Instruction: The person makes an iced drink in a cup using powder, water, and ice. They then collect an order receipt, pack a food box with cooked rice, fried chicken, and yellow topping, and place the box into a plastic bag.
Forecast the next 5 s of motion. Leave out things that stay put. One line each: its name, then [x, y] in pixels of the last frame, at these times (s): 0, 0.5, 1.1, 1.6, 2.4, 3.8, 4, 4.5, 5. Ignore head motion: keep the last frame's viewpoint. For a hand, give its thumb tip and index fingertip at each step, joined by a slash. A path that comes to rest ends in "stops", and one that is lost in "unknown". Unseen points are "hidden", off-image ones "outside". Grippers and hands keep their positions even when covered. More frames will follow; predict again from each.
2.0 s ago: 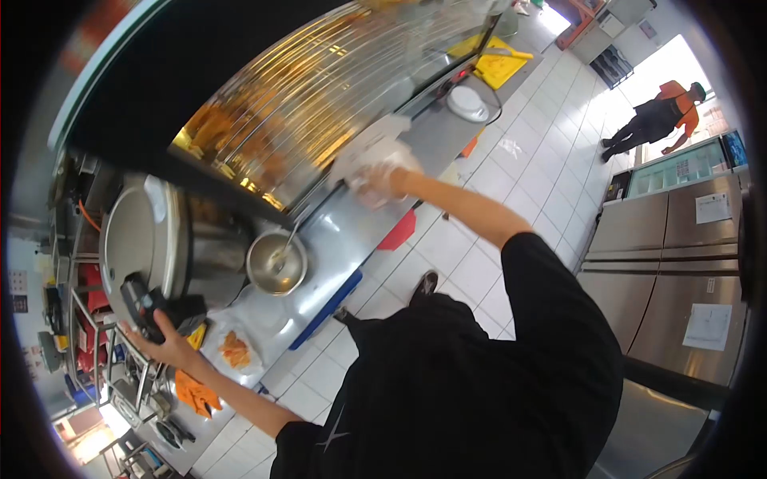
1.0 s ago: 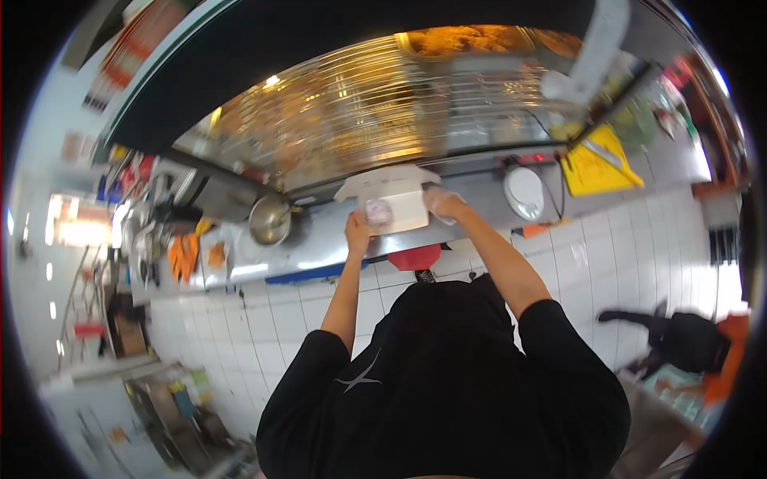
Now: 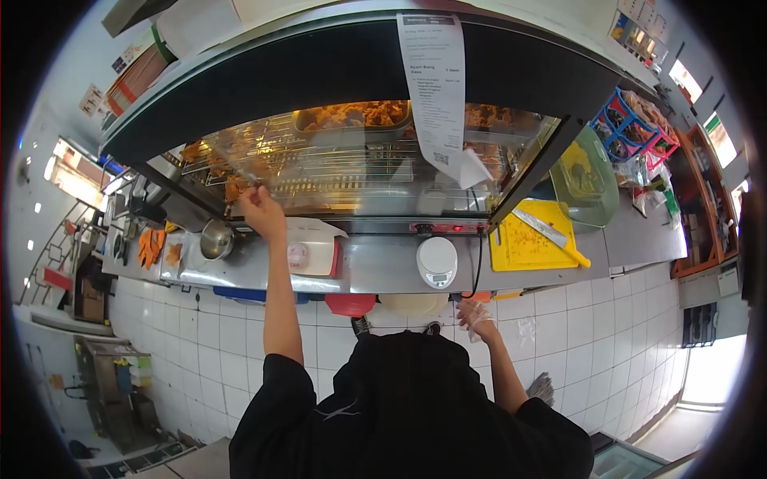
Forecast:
sliding glass door: [330, 162] [392, 158] [398, 161] stops
left hand: [262, 187]/[257, 189] [313, 187]/[311, 190] [248, 249]/[252, 263] [260, 260]/[262, 276] [254, 262]/[264, 271] stops
right hand: [459, 307]/[457, 309] [428, 316]/[429, 316] [278, 217]/[285, 185] [293, 208]/[310, 181] [231, 209]/[225, 203] [224, 174]/[236, 170] [245, 165]/[256, 164] [268, 161]/[279, 157] [258, 158]/[280, 130]

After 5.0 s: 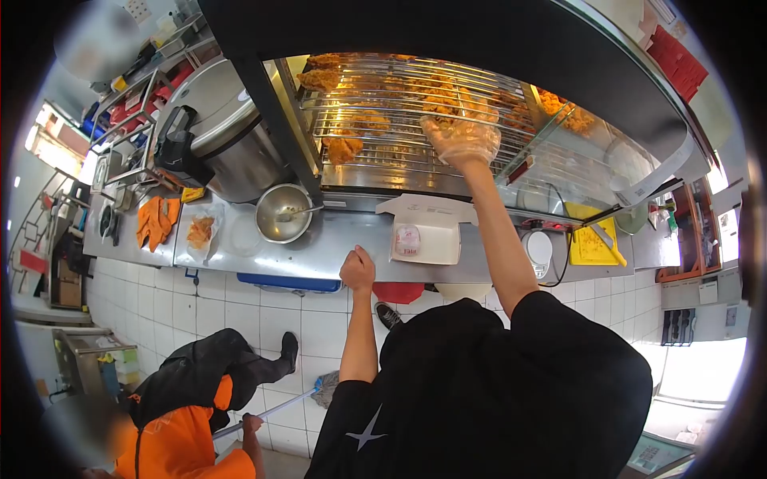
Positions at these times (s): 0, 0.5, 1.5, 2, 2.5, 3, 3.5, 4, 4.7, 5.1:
sliding glass door: [569, 165] [569, 165] [569, 165] [569, 165] [569, 165] [569, 165] [569, 165] [551, 173] hidden hidden
fried chicken piece: hidden hidden hidden hidden hidden [392, 128] [483, 219] [603, 255] [602, 168] [584, 169]
dark stone pestle: hidden hidden hidden hidden hidden hidden hidden hidden [604, 158] [586, 153]
left hand: [357, 246]/[361, 258] [359, 246]/[363, 259] [359, 246]/[362, 258] [358, 246]/[362, 259] [357, 247]/[362, 260] [359, 245]/[362, 258] [407, 195]/[408, 215] [525, 172]/[516, 179] [465, 162]/[439, 164] [554, 256]/[550, 269]
right hand: [429, 120]/[457, 96] [405, 127]/[427, 110] [413, 117]/[425, 113] [435, 114]/[445, 108] [384, 160]/[390, 152] [392, 147]/[398, 142] [507, 220]/[476, 210] [615, 261]/[604, 250] [608, 172]/[604, 166] [594, 161]/[589, 156]

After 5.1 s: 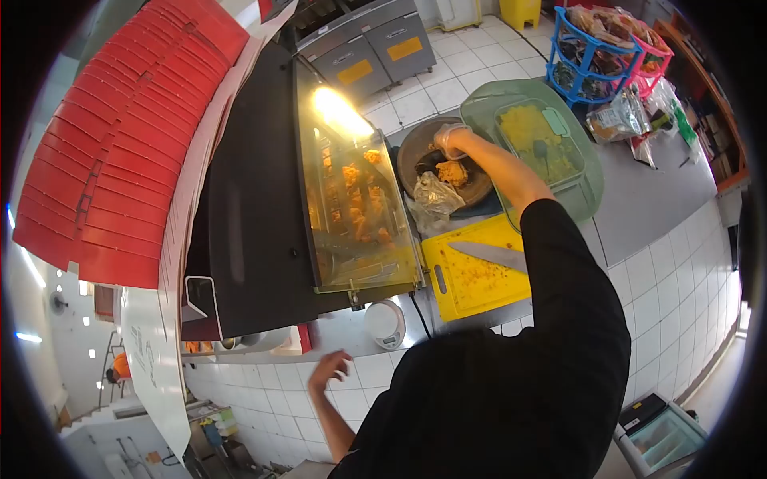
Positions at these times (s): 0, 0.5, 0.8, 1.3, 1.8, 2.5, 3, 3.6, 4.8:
dark stone pestle: [431, 156] [438, 160] [445, 152] [445, 143] [441, 159] [447, 152] [452, 158] [432, 152] [438, 152]
left hand: [343, 352]/[350, 361] [395, 381]/[393, 380] [383, 366]/[388, 365] [398, 373]/[395, 368] [402, 374]/[400, 368] [405, 373]/[403, 369] [404, 373]/[402, 369] [397, 375]/[397, 370] [396, 368]/[396, 363]
right hand: [458, 152]/[451, 147] [432, 172]/[428, 158] [441, 159]/[446, 146] [456, 157]/[451, 138] [448, 169]/[437, 147] [477, 163]/[462, 158] [460, 169]/[448, 148] [446, 166]/[445, 163] [443, 186]/[432, 172]

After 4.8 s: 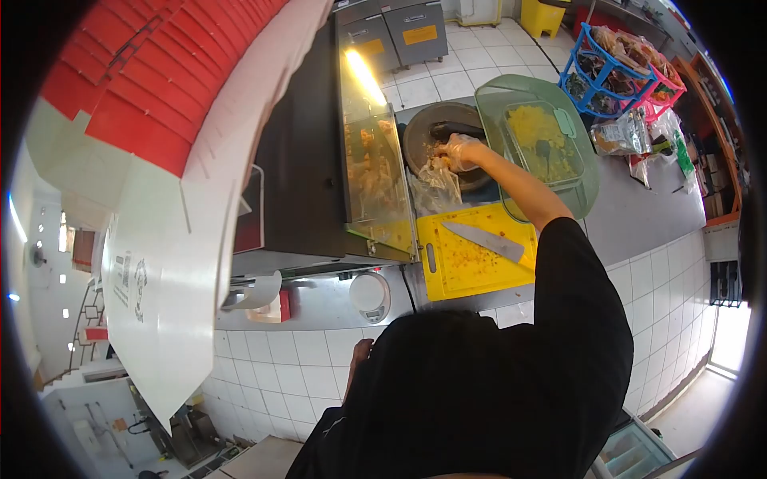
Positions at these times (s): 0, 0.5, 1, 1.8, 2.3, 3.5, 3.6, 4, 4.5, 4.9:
fried chicken piece: [446, 159] [467, 143] [494, 212] [275, 300] stops
left hand: [375, 345]/[375, 341] [378, 359]/[375, 356] [254, 329]/[254, 328] [264, 316]/[254, 301] [320, 375]/[309, 357] [482, 312]/[465, 289] [487, 312]/[472, 290] [485, 298]/[474, 273] [466, 249]/[439, 232] [441, 303]/[438, 290]
right hand: [448, 166]/[438, 152] [458, 137]/[454, 126] [499, 202]/[483, 194] [259, 314]/[259, 302] [342, 325]/[354, 309] [475, 324]/[488, 299] [490, 311]/[491, 284] [487, 288]/[484, 267] [462, 293]/[473, 265] [499, 234]/[488, 212]

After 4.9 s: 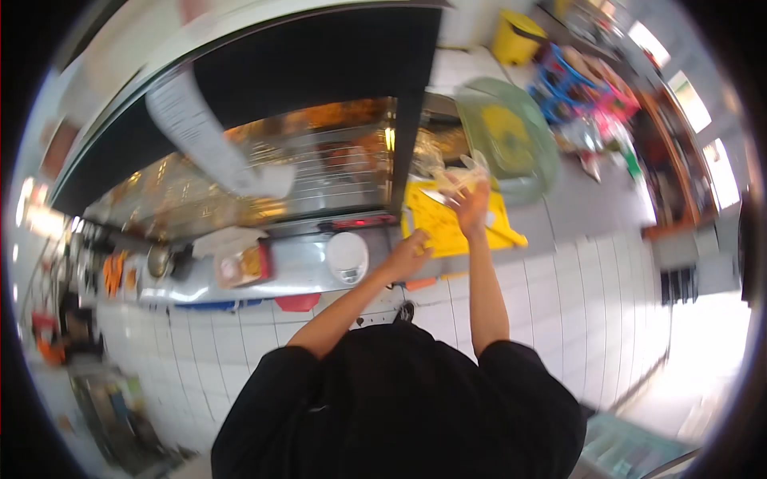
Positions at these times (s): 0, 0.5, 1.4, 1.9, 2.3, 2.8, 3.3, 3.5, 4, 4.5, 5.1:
red and white food box: [241, 262] [241, 262] [243, 279] [253, 295] [387, 291] [564, 215] [571, 197] stops
wrapped rice portion: [230, 268] [230, 268] [235, 287] [246, 307] [371, 295] [560, 211] [560, 193] stops
fried chicken piece: [249, 261] [249, 261] [253, 271] [264, 289] [399, 292] [569, 220] [576, 198] stops
printed order receipt: [204, 138] [204, 138] [268, 327] [423, 370] [555, 353] [614, 313] [606, 236] [611, 218] [605, 210] stops
black pen: hidden hidden hidden hidden [626, 186] [626, 186] [626, 186] [626, 186] [626, 186] [622, 188] [617, 213]
left hand: [432, 249]/[428, 238] [307, 341]/[318, 343] [219, 288]/[222, 284] [242, 308]/[243, 296] [351, 293]/[356, 281] [558, 198]/[554, 196] [579, 205]/[571, 202] [616, 229]/[606, 211] [606, 228]/[599, 216] [608, 224]/[604, 202] [609, 226]/[603, 200]
right hand: [487, 183]/[475, 170] [451, 212]/[451, 214] [273, 343]/[279, 344] [428, 369]/[425, 360] [560, 352]/[574, 329] [616, 317]/[626, 304] [608, 242]/[608, 228] [610, 223]/[608, 209] [607, 197]/[607, 182] [628, 189]/[630, 185] [611, 212]/[612, 209]

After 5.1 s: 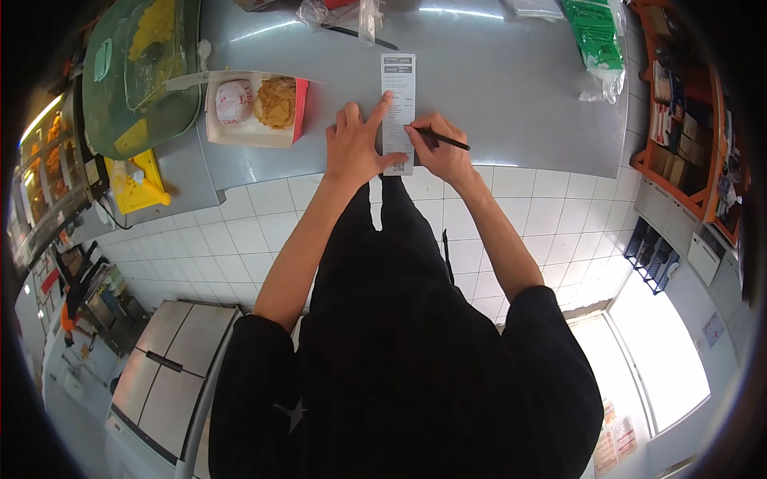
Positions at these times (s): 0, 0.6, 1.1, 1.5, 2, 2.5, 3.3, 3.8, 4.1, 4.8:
black pen: [440, 138] [423, 141] [442, 136] [397, 104] stops
red sauce packet: hidden hidden hidden hidden hidden hidden hidden hidden [200, 167] [250, 105]
left hand: [401, 162]/[390, 97] [401, 161]/[392, 97] [400, 166]/[387, 98] [387, 173]/[377, 123] [85, 69]/[98, 93] unknown
right hand: [409, 132]/[417, 127] [405, 130]/[410, 128] [410, 140]/[420, 138] [416, 125]/[427, 110] [438, 105]/[437, 107] [441, 104]/[445, 100] [450, 108]/[455, 104] [447, 102]/[448, 105] [436, 102]/[439, 101] [398, 82]/[402, 68]

